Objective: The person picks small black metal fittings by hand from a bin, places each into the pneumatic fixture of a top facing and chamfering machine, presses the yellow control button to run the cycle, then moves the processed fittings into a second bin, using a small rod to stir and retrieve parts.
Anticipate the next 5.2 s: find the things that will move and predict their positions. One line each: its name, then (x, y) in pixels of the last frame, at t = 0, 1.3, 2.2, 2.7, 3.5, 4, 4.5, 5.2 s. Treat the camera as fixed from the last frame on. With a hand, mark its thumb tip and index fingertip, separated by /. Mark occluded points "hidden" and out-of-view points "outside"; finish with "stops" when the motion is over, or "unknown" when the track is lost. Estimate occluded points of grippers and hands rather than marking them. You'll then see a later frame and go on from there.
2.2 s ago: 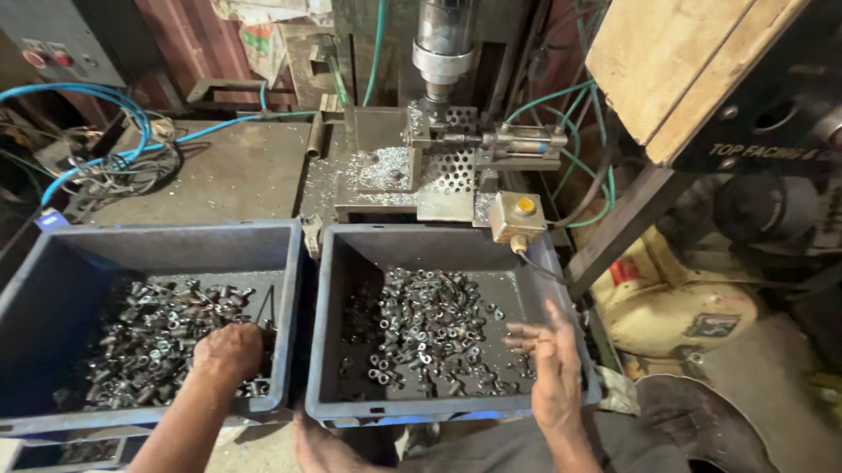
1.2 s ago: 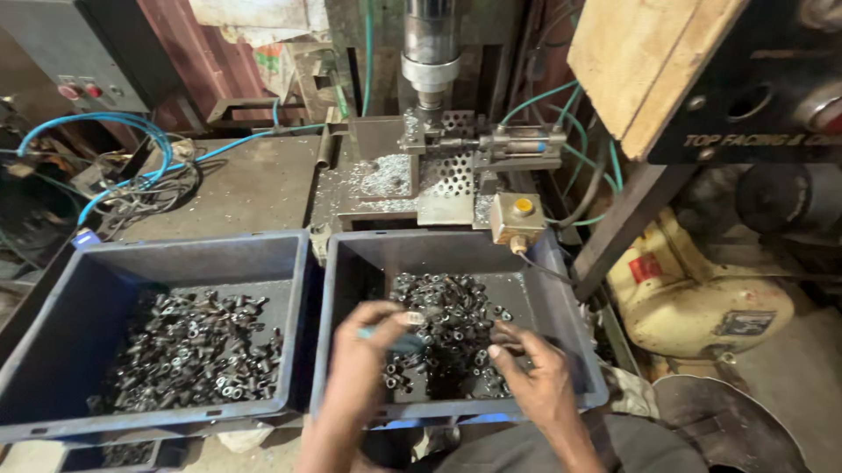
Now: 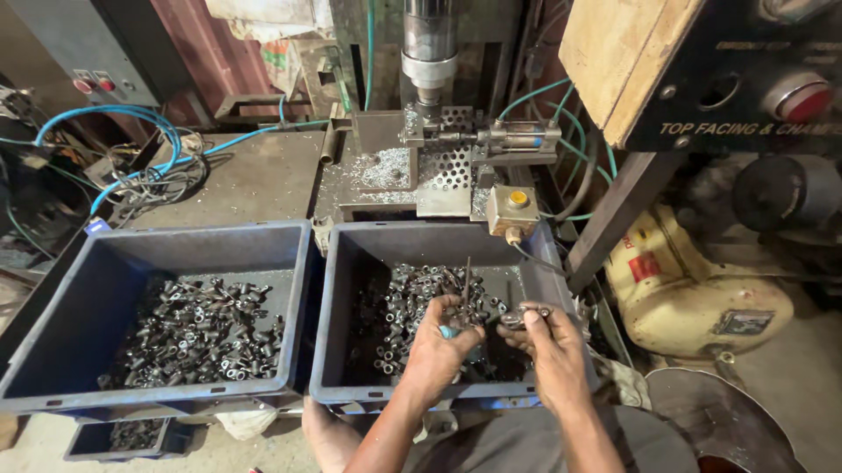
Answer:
thin metal rod with blue handle: (463, 302) (447, 138) (363, 206) (372, 249) (380, 253) stops
small black metal fitting: (518, 318) (492, 320) (500, 318) (439, 200) (452, 152) (441, 149) (432, 136) (432, 136)
left hand: (480, 332)/(463, 308) (411, 146)/(415, 140) (379, 213)/(373, 208) (377, 264)/(371, 247) (379, 271)/(379, 255) (379, 271)/(378, 254) (376, 273)/(378, 254) (372, 280)/(376, 264)
right hand: (530, 318)/(522, 309) (493, 337)/(490, 332) (511, 329)/(510, 323) (472, 201)/(474, 200) (480, 152)/(481, 154) (467, 145)/(467, 149) (512, 212)/(522, 191) (474, 338)/(494, 300)

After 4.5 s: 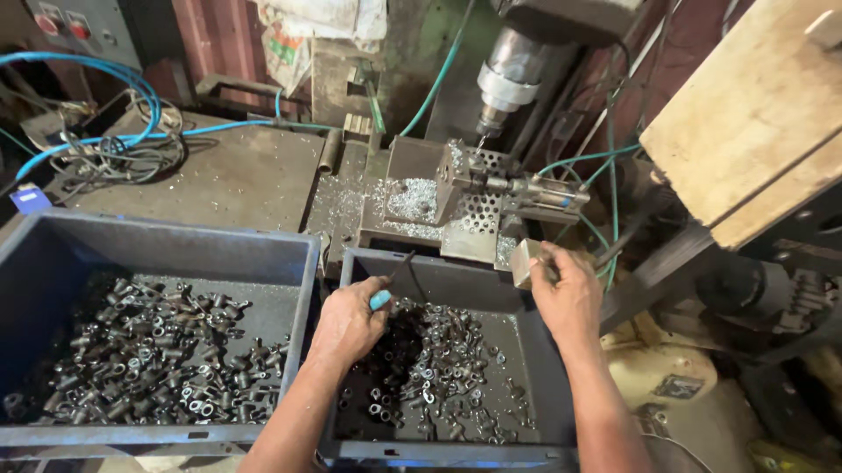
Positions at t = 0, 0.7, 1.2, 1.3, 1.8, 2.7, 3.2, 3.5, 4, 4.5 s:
thin metal rod with blue handle: (392, 280) (386, 284) (258, 274) (237, 284) (219, 313) (232, 318) (334, 331) (449, 333) (458, 334) (457, 344)
small black metal fitting: hidden hidden hidden hidden hidden hidden (373, 333) (469, 369) (474, 372) (571, 349)
left hand: (386, 301)/(387, 280) (377, 307)/(382, 290) (252, 300)/(255, 296) (240, 321)/(235, 319) (225, 349)/(217, 350) (233, 329)/(235, 322) (367, 337)/(355, 331) (468, 373)/(454, 363) (471, 370)/(460, 352) (454, 365)/(448, 343)
right hand: (535, 261)/(547, 242) (483, 384)/(507, 346) (475, 394)/(488, 366) (474, 396)/(486, 368) (471, 390)/(482, 366) (472, 386)/(482, 363) (468, 393)/(479, 365) (471, 397)/(480, 364) (473, 387)/(481, 366) (566, 364)/(576, 349)

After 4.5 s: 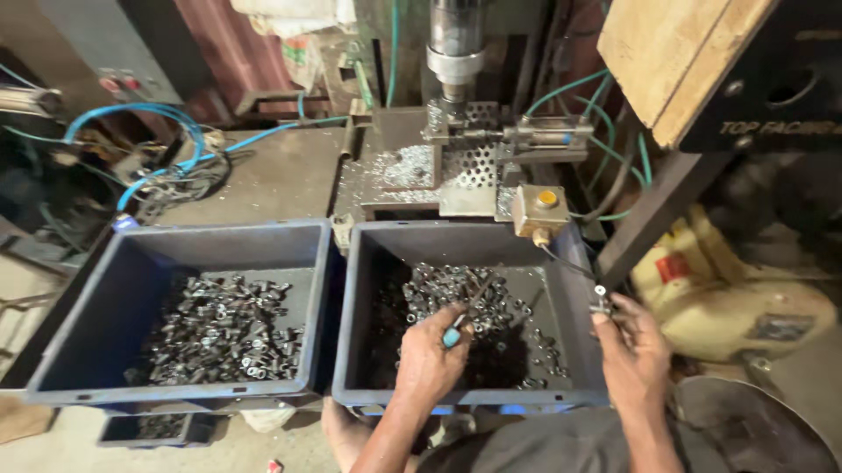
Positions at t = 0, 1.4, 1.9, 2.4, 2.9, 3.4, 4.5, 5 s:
thin metal rod with blue handle: (470, 307) (469, 138) (425, 144) (409, 246) (401, 242) (397, 240) (398, 242) (403, 246)
small black metal fitting: (601, 301) (585, 307) (584, 306) (563, 281) (475, 161) (477, 143) (457, 137) (457, 137)
left hand: (468, 328)/(461, 308) (435, 143)/(434, 146) (429, 157)/(420, 152) (402, 263)/(398, 249) (397, 256)/(395, 244) (395, 255)/(392, 244) (396, 256)/(392, 241) (399, 261)/(393, 248)
right hand: (597, 318)/(608, 301) (582, 326)/(585, 317) (585, 324)/(585, 314) (583, 294)/(581, 285) (490, 159)/(492, 157) (492, 137)/(495, 137) (572, 242)/(590, 169) (493, 353)/(511, 314)

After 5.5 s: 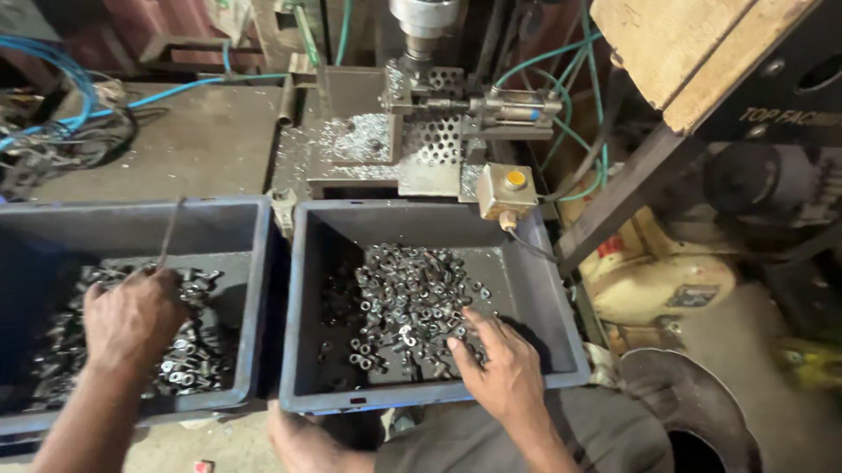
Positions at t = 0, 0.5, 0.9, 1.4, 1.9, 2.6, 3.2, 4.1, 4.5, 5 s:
thin metal rod with blue handle: (163, 256) (182, 309) (189, 315) (183, 321) (357, 298) (454, 293) (468, 296) (402, 113) (429, 104) (352, 235)
small black metal fitting: (420, 101) (420, 101) (420, 101) (420, 101) (420, 101) (420, 101) (420, 101) (420, 101) (427, 101) (423, 185)
small black metal fitting: hidden hidden hidden hidden (397, 332) (487, 317) (540, 290) (532, 299) (531, 299) (524, 300)
left hand: (170, 299)/(175, 287) (192, 339)/(189, 333) (182, 341)/(181, 339) (189, 343)/(175, 335) (395, 334)/(384, 324) (453, 342)/(455, 291) (454, 333)/(457, 302) (380, 127)/(381, 116) (397, 104)/(395, 111) (346, 248)/(342, 232)
right hand: (455, 340)/(467, 310) (459, 341)/(470, 310) (467, 339)/(488, 295) (460, 336)/(474, 303) (461, 336)/(464, 314) (477, 333)/(474, 307) (541, 304)/(547, 288) (528, 309)/(533, 300) stops

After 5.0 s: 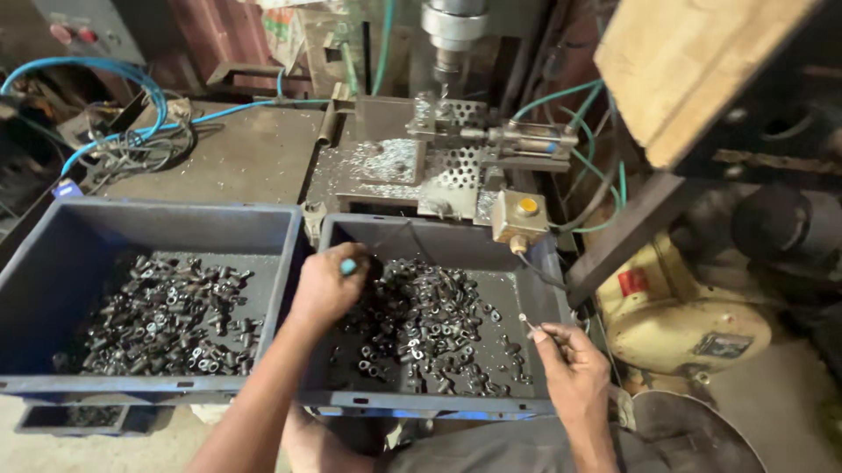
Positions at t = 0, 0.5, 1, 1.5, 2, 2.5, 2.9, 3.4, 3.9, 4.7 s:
thin metal rod with blue handle: (372, 250) (375, 244) (370, 241) (371, 239) (372, 237) (317, 242) (207, 247) (228, 303) (223, 305) (218, 305)
small black metal fitting: (529, 326) (458, 176) (458, 135) (443, 131) stops
left hand: (365, 261)/(364, 247) (367, 260)/(368, 244) (366, 256)/(365, 240) (366, 253)/(364, 237) (366, 255)/(363, 237) (331, 249)/(327, 236) (215, 276)/(214, 264) (225, 332)/(227, 330) (222, 332)/(221, 333) (217, 337)/(216, 337)
right hand: (541, 336)/(543, 327) (475, 181)/(476, 176) (471, 139)/(476, 139) (493, 190)/(505, 171) (512, 240)/(541, 209) (498, 342)/(520, 314) (496, 345)/(512, 323) (495, 347)/(509, 326) (503, 346)/(524, 318) (510, 347)/(541, 309)

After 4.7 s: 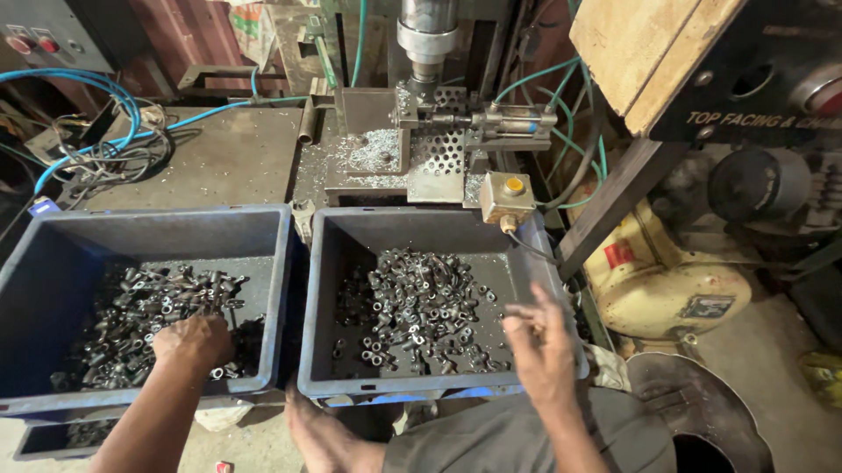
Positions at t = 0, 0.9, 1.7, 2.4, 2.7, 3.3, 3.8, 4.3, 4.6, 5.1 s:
thin metal rod with blue handle: (214, 309) (260, 266) (473, 257) (430, 107) (436, 117) (356, 221) (367, 235) (365, 229) stops
small black metal fitting: (425, 117) (425, 117) (425, 117) (425, 117) (428, 115) (426, 178) hidden hidden hidden hidden
small black metal fitting: hidden (293, 302) (509, 310) (499, 309) (493, 315) (490, 309) (451, 191) (448, 126) (441, 120) (437, 117)
left hand: (217, 340)/(216, 340) (291, 306)/(280, 279) (469, 281)/(463, 255) (404, 110)/(398, 118) (403, 122)/(399, 123) (362, 231)/(356, 222) (365, 249)/(358, 235) stops
right hand: (507, 321)/(534, 282) (488, 334)/(497, 310) (506, 322)/(500, 298) (492, 327)/(504, 300) (489, 329)/(495, 311) (506, 318)/(501, 312) (464, 193)/(461, 190) (458, 126)/(462, 126) (448, 119)/(449, 119) (508, 189)/(522, 180)

